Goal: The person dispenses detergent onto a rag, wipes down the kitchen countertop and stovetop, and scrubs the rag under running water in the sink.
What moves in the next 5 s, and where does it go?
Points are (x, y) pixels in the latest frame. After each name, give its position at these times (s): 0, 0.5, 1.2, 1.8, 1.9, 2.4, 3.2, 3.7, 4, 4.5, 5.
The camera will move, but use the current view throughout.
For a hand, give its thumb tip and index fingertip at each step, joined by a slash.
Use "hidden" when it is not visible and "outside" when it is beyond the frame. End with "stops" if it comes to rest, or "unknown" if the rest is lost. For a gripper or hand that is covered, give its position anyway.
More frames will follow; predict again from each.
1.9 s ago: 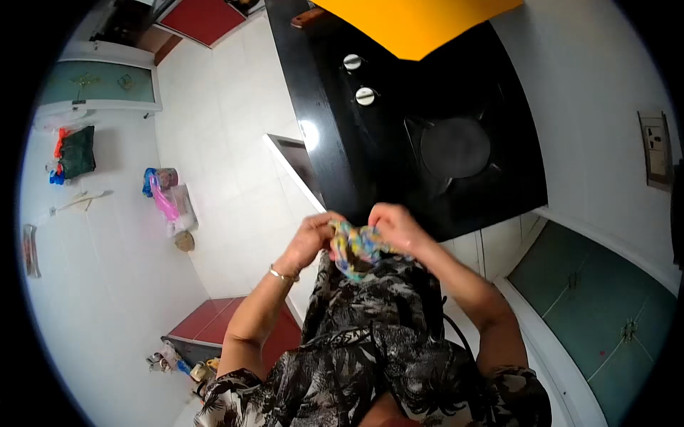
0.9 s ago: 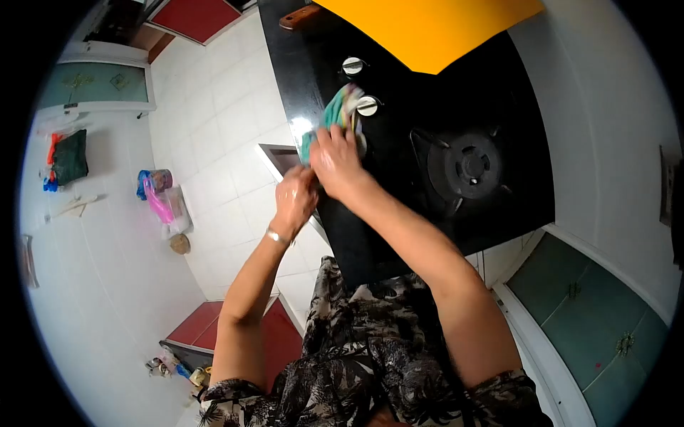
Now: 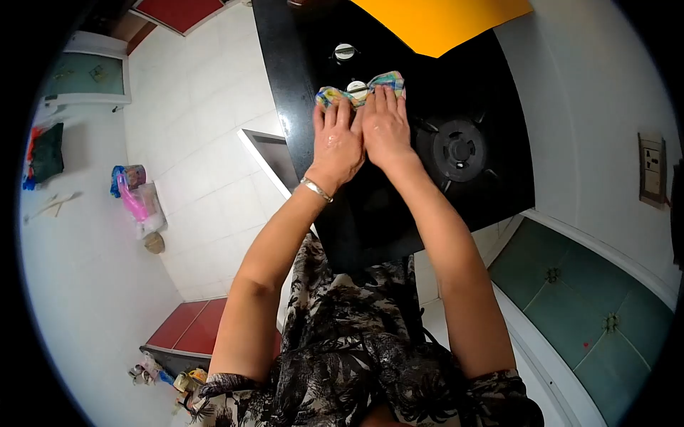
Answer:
teal and multicolored rag: (361, 96) (373, 157) (316, 76) (339, 238) (357, 266) (343, 119) (465, 281) (481, 210) (397, 237) (285, 303) (365, 206)
left hand: (361, 135)/(361, 106) (357, 207)/(363, 184) (305, 113)/(308, 96) (341, 280)/(338, 267) (354, 299)/(354, 283) (343, 156)/(339, 130) (454, 287)/(457, 274) (466, 245)/(468, 240) (378, 270)/(379, 262) (284, 297)/(277, 294) (364, 248)/(369, 219)
right hand: (368, 116)/(373, 92) (368, 187)/(367, 165) (316, 96)/(304, 81) (352, 269)/(332, 258) (364, 287)/(353, 282) (353, 148)/(347, 120) (463, 279)/(466, 271) (477, 221)/(485, 212) (390, 250)/(394, 241) (281, 289)/(280, 282) (364, 233)/(370, 211)

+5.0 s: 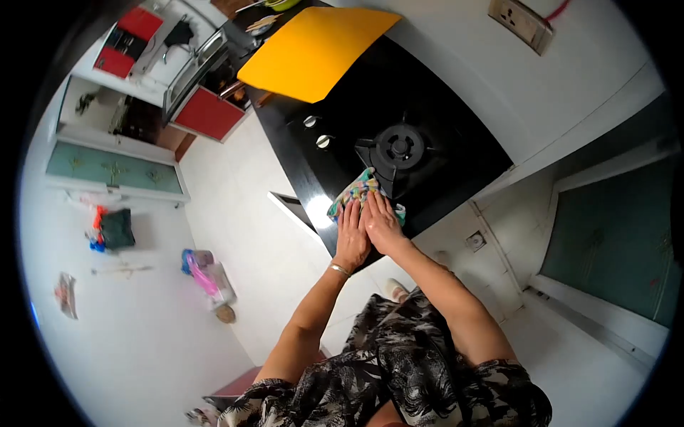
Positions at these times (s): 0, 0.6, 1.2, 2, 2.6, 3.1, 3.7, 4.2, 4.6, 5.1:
teal and multicolored rag: (361, 196) (343, 158) (410, 206) (456, 99) (402, 50) (405, 57) (397, 43) (390, 64) (351, 94) (403, 88)
left hand: (372, 229)/(366, 204) (356, 187)/(346, 162) (416, 232)/(419, 209) (448, 112)/(455, 101) (399, 61)/(400, 50) (402, 72)/(405, 65) (381, 59)/(377, 48) (385, 91)/(388, 76) (347, 123)/(350, 112) (403, 102)/(407, 99)
right hand: (369, 218)/(367, 200) (342, 175)/(341, 157) (427, 224)/(423, 207) (455, 124)/(461, 103) (405, 71)/(405, 51) (413, 77)/(412, 67) (387, 59)/(382, 46) (397, 85)/(391, 75) (354, 115)/(350, 114) (417, 100)/(415, 99)

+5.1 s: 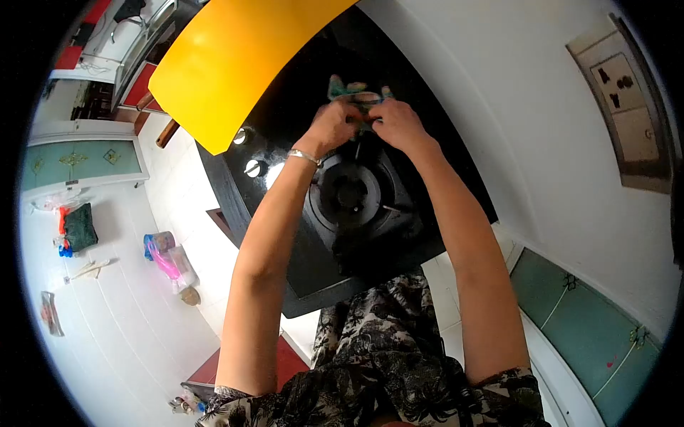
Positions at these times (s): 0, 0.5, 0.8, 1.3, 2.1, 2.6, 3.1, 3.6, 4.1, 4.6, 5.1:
teal and multicolored rag: (358, 100) (429, 161) (437, 280) (430, 230) (417, 154) (366, 103) (300, 107) (337, 119) (326, 147) (347, 139) (294, 156)
left hand: (354, 124)/(362, 117) (418, 189)/(413, 181) (425, 299)/(429, 294) (433, 198)/(444, 197) (401, 147)/(397, 138) (346, 99)/(353, 93) (264, 131)/(266, 116) (323, 143)/(335, 130) (294, 164)/(295, 158) (328, 136)/(343, 123) (281, 206)/(278, 186)
right hand: (376, 123)/(374, 118) (429, 202)/(431, 199) (438, 306)/(439, 301) (449, 227)/(447, 213) (411, 178)/(402, 171) (372, 108)/(368, 99) (268, 122)/(264, 105) (346, 121)/(345, 116) (291, 161)/(294, 153) (344, 121)/(347, 110) (264, 190)/(268, 170)

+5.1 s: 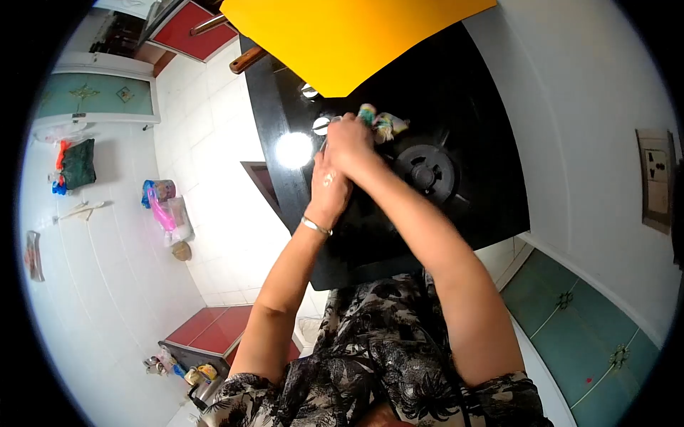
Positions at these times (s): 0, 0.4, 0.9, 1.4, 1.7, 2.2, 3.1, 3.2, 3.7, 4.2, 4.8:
teal and multicolored rag: (374, 126) (358, 181) (342, 278) (333, 200) (342, 190) (341, 184) (351, 188) (364, 223) (299, 155) (294, 114) (268, 86)
left hand: (349, 172)/(352, 151) (356, 230)/(360, 207) (319, 265)/(327, 255) (326, 199)/(326, 171) (336, 219)/(334, 189) (332, 205)/(338, 176) (334, 232)/(342, 212) (342, 270)/(353, 253) (291, 189)/(292, 169) (281, 140)/(283, 120) (267, 104)/(256, 82)
right hand: (331, 152)/(338, 133) (344, 200)/(350, 187) (362, 260)/(366, 260) (330, 177)/(332, 153) (343, 201)/(349, 177) (338, 184)/(346, 158) (347, 212)/(352, 191) (359, 254)/(363, 233) (292, 160)/(294, 140) (297, 124)/(306, 117) (276, 68)/(287, 49)

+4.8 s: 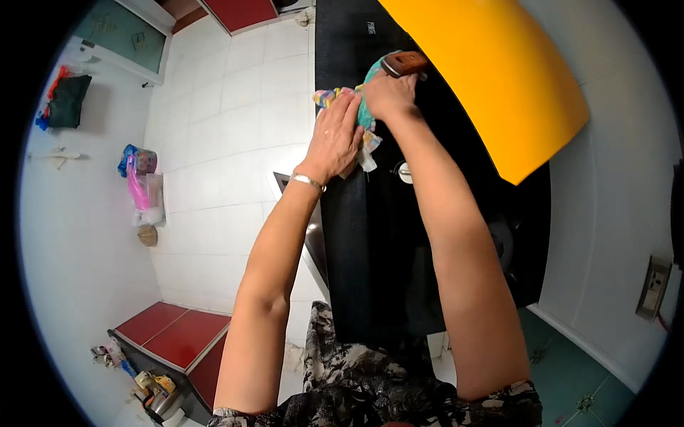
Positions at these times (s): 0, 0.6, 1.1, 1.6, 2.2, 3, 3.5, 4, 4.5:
teal and multicolored rag: (360, 104) (347, 121) (379, 234) (372, 320) (469, 326) (227, 346) (173, 170) (159, 40) outside
left hand: (359, 126)/(358, 95) (360, 168)/(347, 137) (378, 288)/(364, 255) (374, 355)/(375, 344) (444, 359)/(447, 350) (214, 351)/(225, 341) (153, 170)/(166, 167) (147, 37)/(155, 35) outside
right hand: (371, 85)/(389, 69) (346, 124)/(340, 102) (373, 243)/(396, 216) (385, 341)/(377, 329) (454, 340)/(457, 335) (214, 332)/(228, 335) (184, 147)/(188, 155) (171, 30)/(171, 37) outside

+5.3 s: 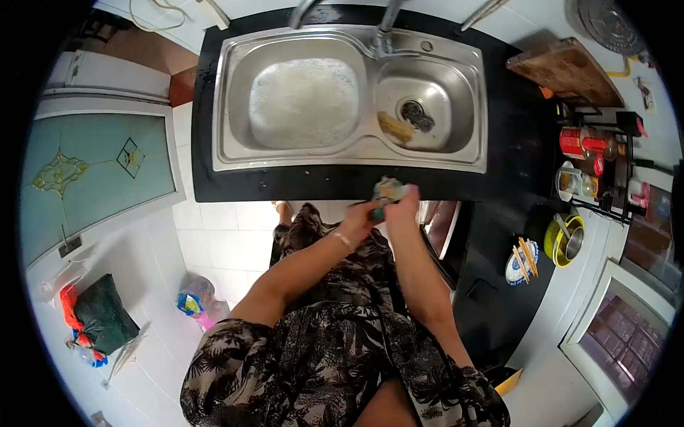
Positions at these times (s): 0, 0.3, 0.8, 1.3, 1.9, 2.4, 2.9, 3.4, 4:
teal and multicolored rag: (387, 196) (248, 202) (160, 125) (204, 53) (201, 48) (225, 28) outside (354, 9) (219, 38)
left hand: (376, 200)/(382, 201) (236, 207)/(240, 205) (155, 168)/(150, 157) (195, 82)/(196, 67) (198, 73)/(199, 64) (230, 49)/(222, 33) (347, 10)/(353, 2) (331, 21)/(339, 13) (222, 58)/(221, 50)
right hand: (411, 184)/(402, 179) (265, 185)/(260, 189) (162, 135)/(167, 114) (206, 74)/(205, 57) (207, 70)/(204, 58) (234, 35)/(229, 26) (362, 5)/outside (359, 29)/(367, 25) (232, 53)/(229, 43)

